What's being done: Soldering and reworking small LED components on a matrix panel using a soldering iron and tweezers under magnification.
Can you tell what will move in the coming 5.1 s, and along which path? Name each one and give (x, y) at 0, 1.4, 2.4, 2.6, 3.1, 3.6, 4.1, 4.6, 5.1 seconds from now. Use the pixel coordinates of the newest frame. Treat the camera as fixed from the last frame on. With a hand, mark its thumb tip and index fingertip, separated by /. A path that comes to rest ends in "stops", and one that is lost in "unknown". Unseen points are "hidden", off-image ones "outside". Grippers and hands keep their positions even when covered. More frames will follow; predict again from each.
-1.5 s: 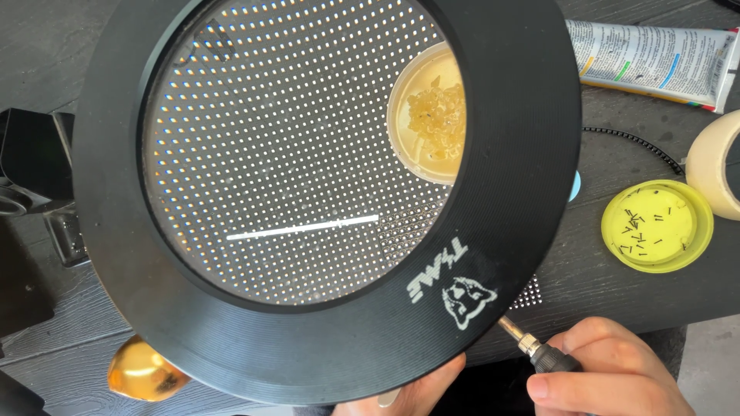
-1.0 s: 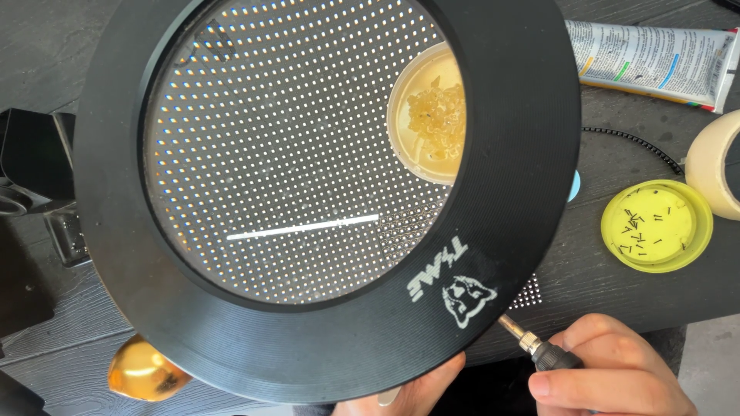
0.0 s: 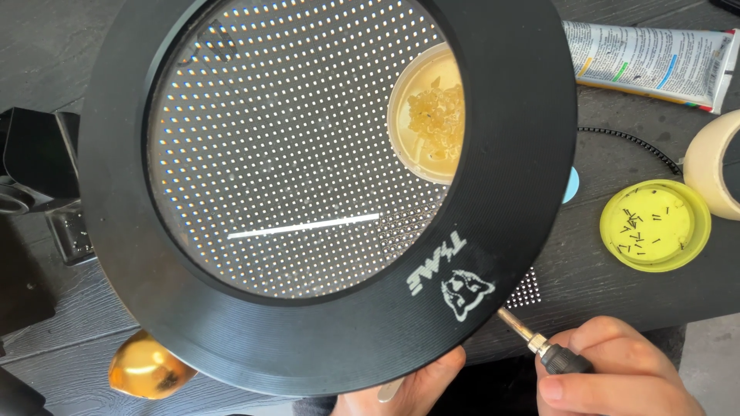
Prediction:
black-handled soldering iron: (562, 361) (578, 367) (568, 380) outside outside outside outside outside outside
silver curved tweezers: (391, 388) (389, 387) (368, 330) (348, 349) hidden outside outside (616, 390) (528, 330)
left hand: (441, 326)/(433, 357) (418, 307)/(409, 375) (400, 318)/(391, 305) (367, 344)/(367, 336) unknown
right hand: (559, 396)/(547, 386) (559, 344)/(577, 392) (566, 414)/outside outside outside outside outside (560, 370)/(549, 337) (488, 324)/(484, 312)

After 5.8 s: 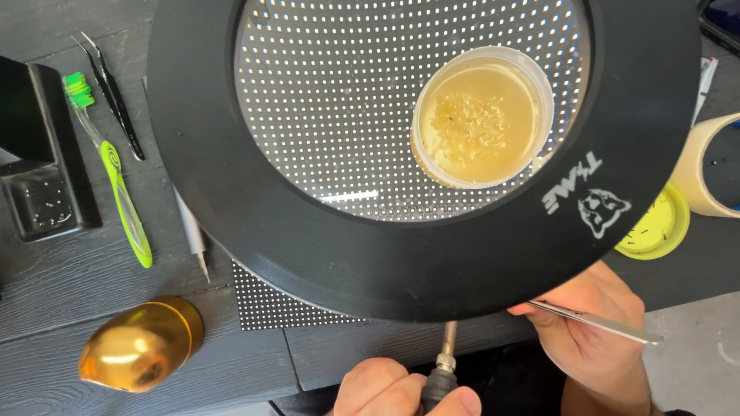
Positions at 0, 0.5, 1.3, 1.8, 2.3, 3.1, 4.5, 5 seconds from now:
silver curved tweezers: (578, 317) (575, 319) (581, 328) stops
right hand: (524, 302)/(516, 301) (520, 305)/(519, 297) (527, 308)/(532, 305) (526, 311)/(534, 309) (525, 312)/(537, 312) (529, 313)/(534, 309) (525, 316)/(527, 305) (525, 315)/(527, 304)

